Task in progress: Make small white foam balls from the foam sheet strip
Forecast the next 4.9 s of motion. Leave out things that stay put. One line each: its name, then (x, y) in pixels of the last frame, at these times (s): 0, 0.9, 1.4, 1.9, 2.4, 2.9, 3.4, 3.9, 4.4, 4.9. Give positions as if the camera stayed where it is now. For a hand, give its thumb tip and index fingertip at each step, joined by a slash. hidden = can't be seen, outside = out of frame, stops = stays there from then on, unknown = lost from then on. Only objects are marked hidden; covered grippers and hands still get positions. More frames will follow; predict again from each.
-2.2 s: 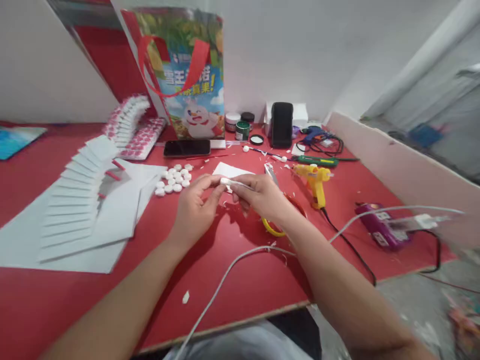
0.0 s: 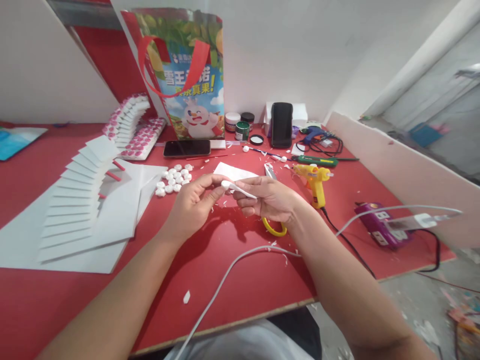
right hand: (233, 184)/(233, 191) (229, 184)/(231, 189) (230, 189)/(235, 196) (234, 170)/(228, 187) (228, 186)/(230, 197) (228, 186)/(233, 198) (233, 185)/(234, 198) (230, 189)/(236, 201) (239, 171)/(226, 186) (229, 179)/(230, 187)

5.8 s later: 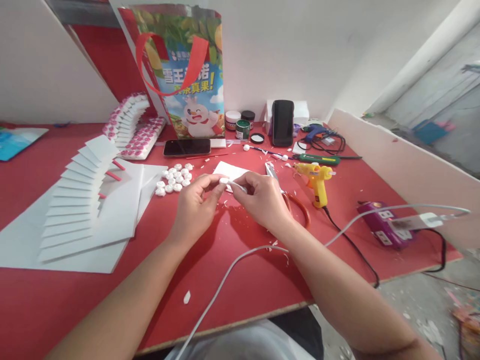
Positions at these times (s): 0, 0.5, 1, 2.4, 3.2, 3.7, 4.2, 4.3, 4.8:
white foam strip rolled into a ball: (225, 182) (226, 181) (226, 186) (226, 191) (227, 189) (228, 190) (229, 186) (228, 186) (226, 192)
left hand: (228, 182)/(230, 179) (225, 185)/(231, 177) (229, 189)/(232, 181) (233, 191)/(233, 192) (228, 184)/(225, 190) (233, 193)/(228, 195) (233, 193)/(234, 188) (231, 192)/(234, 186) (227, 194)/(231, 191)
right hand: (232, 186)/(236, 194) (232, 185)/(235, 197) (232, 189)/(231, 197) (237, 192)/(232, 198) (239, 187)/(236, 185) (228, 197)/(234, 193) (231, 190)/(233, 192) stops

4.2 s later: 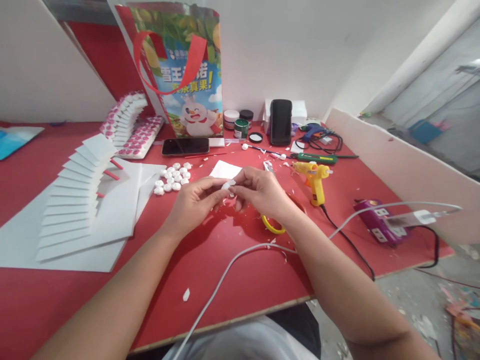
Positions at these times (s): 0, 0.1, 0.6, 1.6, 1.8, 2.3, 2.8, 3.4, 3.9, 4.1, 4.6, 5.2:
white foam strip rolled into a ball: (227, 185) (227, 185) (225, 190) (223, 185) (220, 180) (214, 180) stops
yellow hot glue gun: (314, 176) (314, 176) (314, 176) (316, 175) (305, 169) (255, 180) (254, 183) (253, 185) (254, 184) (254, 183) (252, 183) (260, 178)
left hand: (231, 192)/(233, 186) (230, 191)/(233, 185) (226, 193)/(230, 190) (227, 184)/(228, 185) (225, 182)/(225, 183) (221, 179)/(219, 181) (220, 178)/(218, 181) (220, 181)/(219, 181) (221, 181)/(219, 181) (223, 182)/(221, 181) (219, 180)/(217, 180) (217, 180)/(216, 182)
right hand: (229, 189)/(232, 190) (230, 187)/(232, 188) (230, 187)/(232, 192) (304, 181)/(311, 190) (285, 177)/(283, 186) (243, 190)/(255, 209) (244, 194)/(256, 212) (244, 196)/(256, 211) (244, 194)/(256, 210) (245, 194)/(256, 210) (243, 196)/(255, 211) (248, 189)/(260, 209)

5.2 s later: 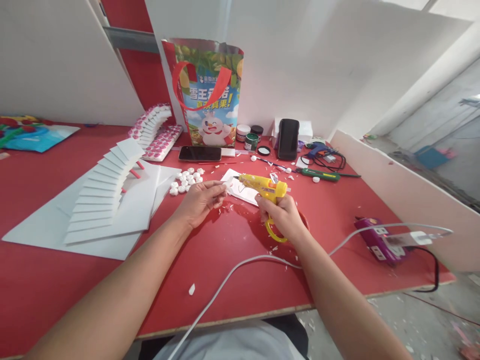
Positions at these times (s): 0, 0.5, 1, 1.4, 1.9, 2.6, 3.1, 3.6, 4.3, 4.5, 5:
white foam strip rolled into a ball: (227, 186) (226, 186) (225, 185) (228, 186) (228, 187) (238, 194) (242, 198) (241, 201) (241, 200) (240, 199) (239, 197)
yellow hot glue gun: (268, 188) (266, 189) (262, 192) (265, 191) (291, 184) (323, 194) stops
left hand: (229, 187)/(227, 188) (226, 186)/(224, 189) (226, 185)/(223, 187) (227, 188)/(225, 188) (230, 189)/(228, 189) (240, 197)/(238, 194) (244, 203)/(244, 202) (245, 205)/(244, 205) (245, 204)/(242, 206) (244, 202)/(242, 204) (242, 197)/(239, 201)
right hand: (255, 197)/(265, 216) (254, 198)/(265, 217) (252, 201)/(263, 218) (253, 200)/(264, 218) (281, 190)/(279, 200) (312, 202)/(324, 212) (253, 192)/(248, 188) (249, 196)/(246, 199) (249, 199)/(244, 202) stops

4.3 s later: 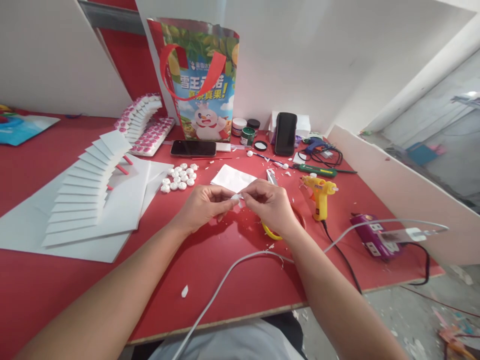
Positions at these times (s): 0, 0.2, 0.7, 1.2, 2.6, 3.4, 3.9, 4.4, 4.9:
white foam strip rolled into a ball: (236, 197) (236, 196) (234, 193) (231, 192) (229, 193) (232, 190) (229, 192) (230, 191) (225, 187)
left hand: (241, 201)/(238, 203) (240, 199)/(238, 201) (238, 194)/(235, 198) (237, 194)/(232, 197) (237, 195)/(230, 196) (234, 187)/(227, 190) (232, 185)/(226, 189) (235, 186)/(227, 191) (228, 179)/(221, 188)
right hand: (245, 196)/(239, 199) (244, 195)/(238, 200) (247, 194)/(237, 200) (244, 197)/(229, 197) (241, 203)/(227, 194) (236, 202)/(230, 181) (225, 203)/(233, 197) (229, 198)/(237, 203) (280, 219)/(290, 211)

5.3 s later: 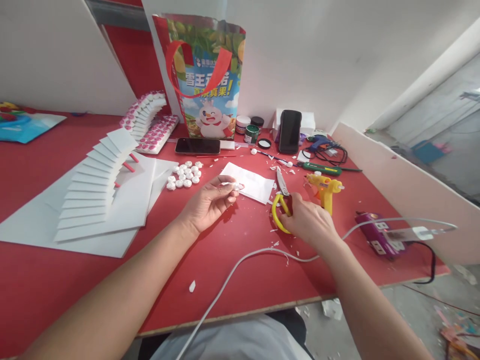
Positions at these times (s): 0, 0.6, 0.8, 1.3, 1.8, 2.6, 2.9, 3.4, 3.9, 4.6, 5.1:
white foam strip rolled into a ball: (239, 186) (239, 186) (239, 185) (242, 192) (243, 193) (243, 189) (247, 191) (250, 199) (251, 204) (248, 194) (237, 187)
scissors with yellow and red handles: (287, 199) (289, 205) (271, 211) (261, 209) (262, 211) (281, 200) stops
left hand: (235, 185)/(231, 181) (239, 187)/(236, 181) (241, 187)/(237, 184) (247, 191)/(242, 188) (248, 191)/(241, 189) (246, 192)/(243, 184) (248, 191)/(247, 187) (255, 200)/(254, 195) (258, 205)/(257, 200) (248, 197)/(247, 191) (238, 189)/(236, 183)
right hand: (283, 211)/(290, 204) (274, 223)/(287, 201) (255, 242)/(270, 207) (245, 236)/(260, 206) (250, 226)/(258, 205) (276, 207)/(282, 197) (275, 205)/(283, 209) (256, 202)/(252, 204) (258, 204)/(257, 210) (327, 204)/(336, 204) (315, 196)/(314, 192)

